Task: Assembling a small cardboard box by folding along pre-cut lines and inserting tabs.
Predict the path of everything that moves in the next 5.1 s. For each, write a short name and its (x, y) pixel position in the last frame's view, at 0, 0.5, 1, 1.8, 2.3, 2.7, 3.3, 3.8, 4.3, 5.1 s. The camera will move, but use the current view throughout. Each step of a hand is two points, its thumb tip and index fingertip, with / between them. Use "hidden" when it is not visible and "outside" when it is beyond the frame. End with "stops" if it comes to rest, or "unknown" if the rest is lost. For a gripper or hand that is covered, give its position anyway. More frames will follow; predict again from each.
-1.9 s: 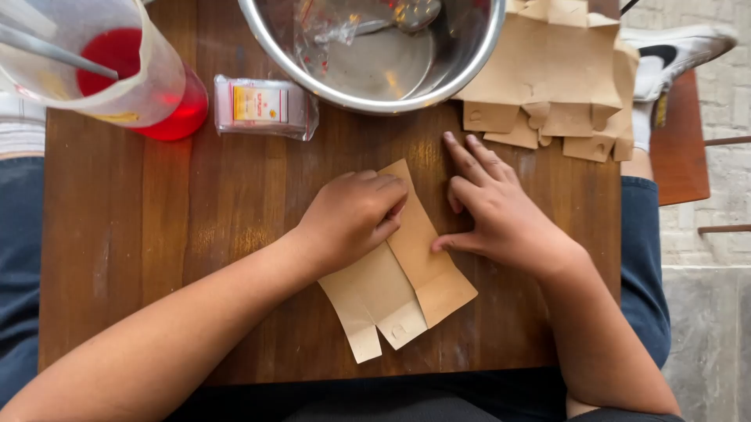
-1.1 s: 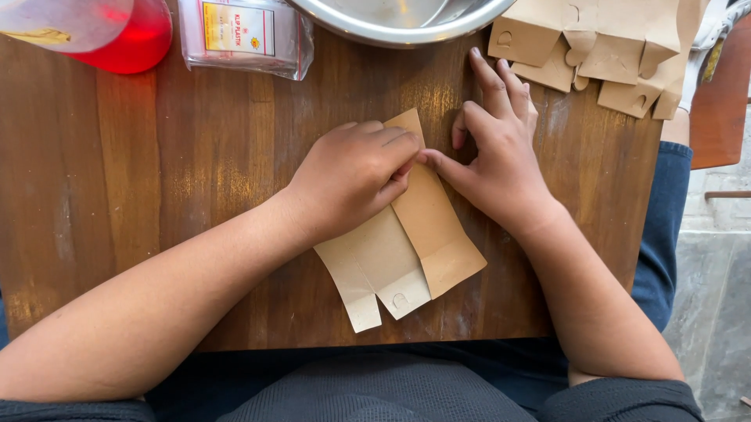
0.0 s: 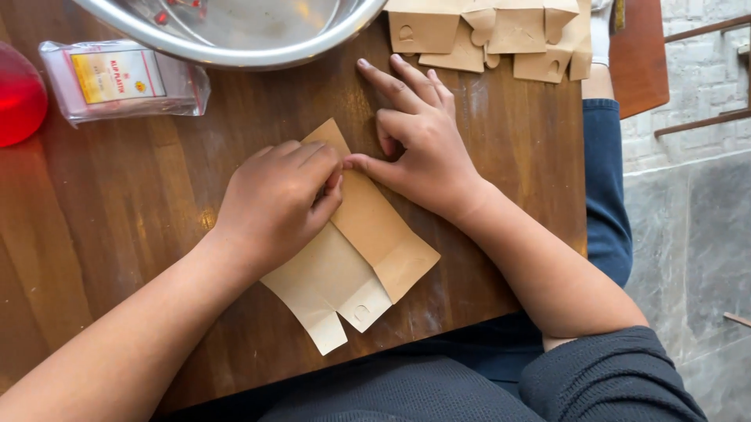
right hand: (345, 159)/(400, 153) (383, 225)/(417, 171) (374, 207)/(414, 166) unknown

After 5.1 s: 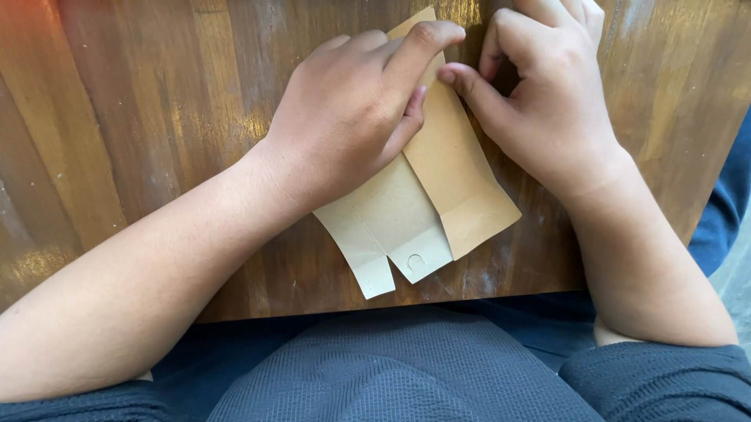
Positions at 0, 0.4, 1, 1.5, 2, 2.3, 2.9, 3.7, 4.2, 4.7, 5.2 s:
left hand: (417, 83)/(450, 36) (415, 84)/(446, 39) (416, 80)/(447, 45) (415, 86)/(444, 48) (421, 87)/(445, 52) (415, 86)/(445, 49) (414, 81)/(446, 47) (422, 78)/(442, 48) (414, 83)/(443, 49) (416, 81)/(443, 50) (417, 89)/(437, 46)
right hand: (441, 66)/(506, 85) (462, 102)/(517, 97) (493, 170)/(545, 128) (457, 110)/(524, 87) (452, 74)/(517, 57) (468, 127)/(525, 84) (484, 154)/(536, 112) (448, 65)/(500, 79) (479, 143)/(527, 136) (498, 167)/(534, 157) (454, 89)/(494, 98)

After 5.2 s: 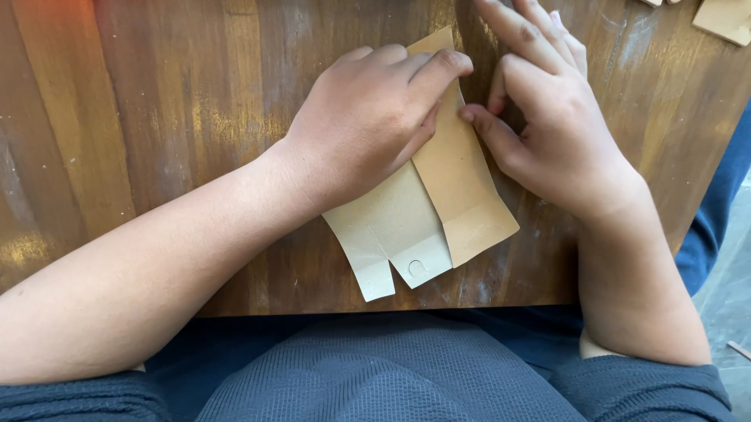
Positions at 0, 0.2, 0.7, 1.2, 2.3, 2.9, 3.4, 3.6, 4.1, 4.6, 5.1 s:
flat brown cardboard box blank: (412, 166) (411, 166) (413, 167) (413, 167) (462, 141) (492, 160) (488, 196) (478, 185) (470, 149) (417, 170) (399, 191)
left hand: (434, 103)/(458, 65) (431, 101)/(457, 66) (432, 101)/(458, 66) (416, 177)/(471, 97) (432, 168)/outside (433, 111)/(469, 36) (454, 145)/(484, 139) (411, 150)/(480, 123) (420, 125)/(433, 72) (404, 119)/(428, 86) (433, 164)/(451, 49)
right hand: (469, 105)/(507, 116) (464, 81)/(498, 99) (483, 145)/(519, 142) (503, 189)/(543, 162) (575, 121)/(581, 113) (590, 112)/(592, 88) (516, 95)/(516, 79) (593, 56)/(614, 58) (527, 121)/(547, 110) (473, 124)/(469, 131) (452, 163)/(438, 150)

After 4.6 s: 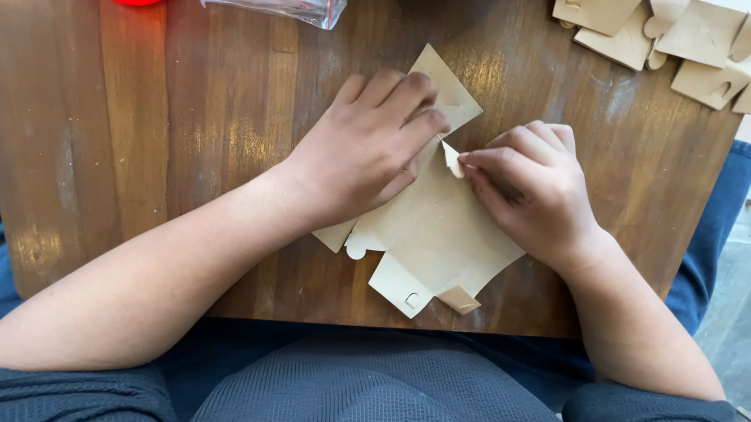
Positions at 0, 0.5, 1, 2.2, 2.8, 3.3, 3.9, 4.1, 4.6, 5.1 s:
flat brown cardboard box blank: (420, 193) (403, 211) (404, 208) (397, 209) (400, 208) stops
left hand: (412, 149)/(434, 122) (435, 190)/(455, 93) stops
right hand: (472, 158)/(468, 163) (451, 190)/(440, 178) (465, 212)/(453, 186) (483, 213)/(440, 177) (498, 224)/(449, 185) (475, 197)/(431, 167) (495, 210)/(446, 180) (501, 206)/(459, 187) (474, 190)/(452, 183) (458, 181)/(442, 177)

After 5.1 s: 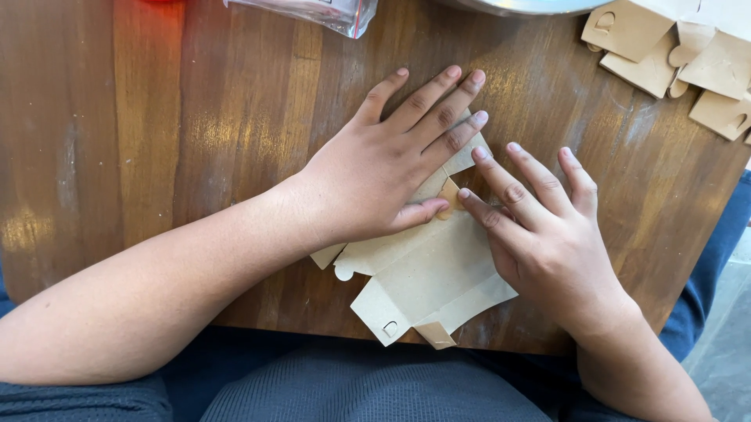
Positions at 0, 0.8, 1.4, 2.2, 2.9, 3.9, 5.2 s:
left hand: (452, 204)/(482, 114) (450, 200)/(459, 203) (455, 203)/(457, 195) (453, 193)/(473, 84) (447, 187)/(465, 104) (437, 155)/(466, 101) (440, 157)/(471, 98)
right hand: (481, 203)/(464, 197) (504, 174)/(509, 160) (488, 185)/(506, 158) (473, 200)/(489, 151) (470, 201)/(487, 145) (466, 198)/(492, 134) (468, 197)/(492, 140)

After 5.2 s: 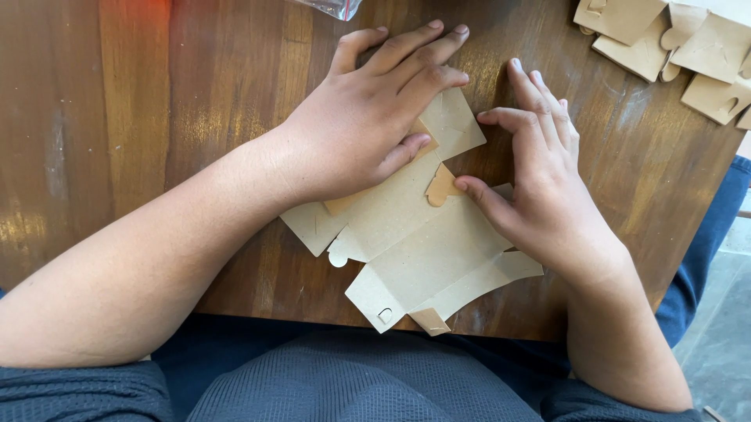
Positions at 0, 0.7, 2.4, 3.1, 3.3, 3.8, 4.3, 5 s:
flat brown cardboard box blank: (413, 211) (416, 210) (420, 221) (431, 229) (429, 226) stops
right hand: (459, 182)/(482, 123) (457, 175)/(486, 117) (459, 176)/(496, 106) (468, 193)/(498, 122) (460, 177)/(493, 112) (453, 171)/(493, 105) (464, 187)/(497, 115) (447, 161)/(487, 114)

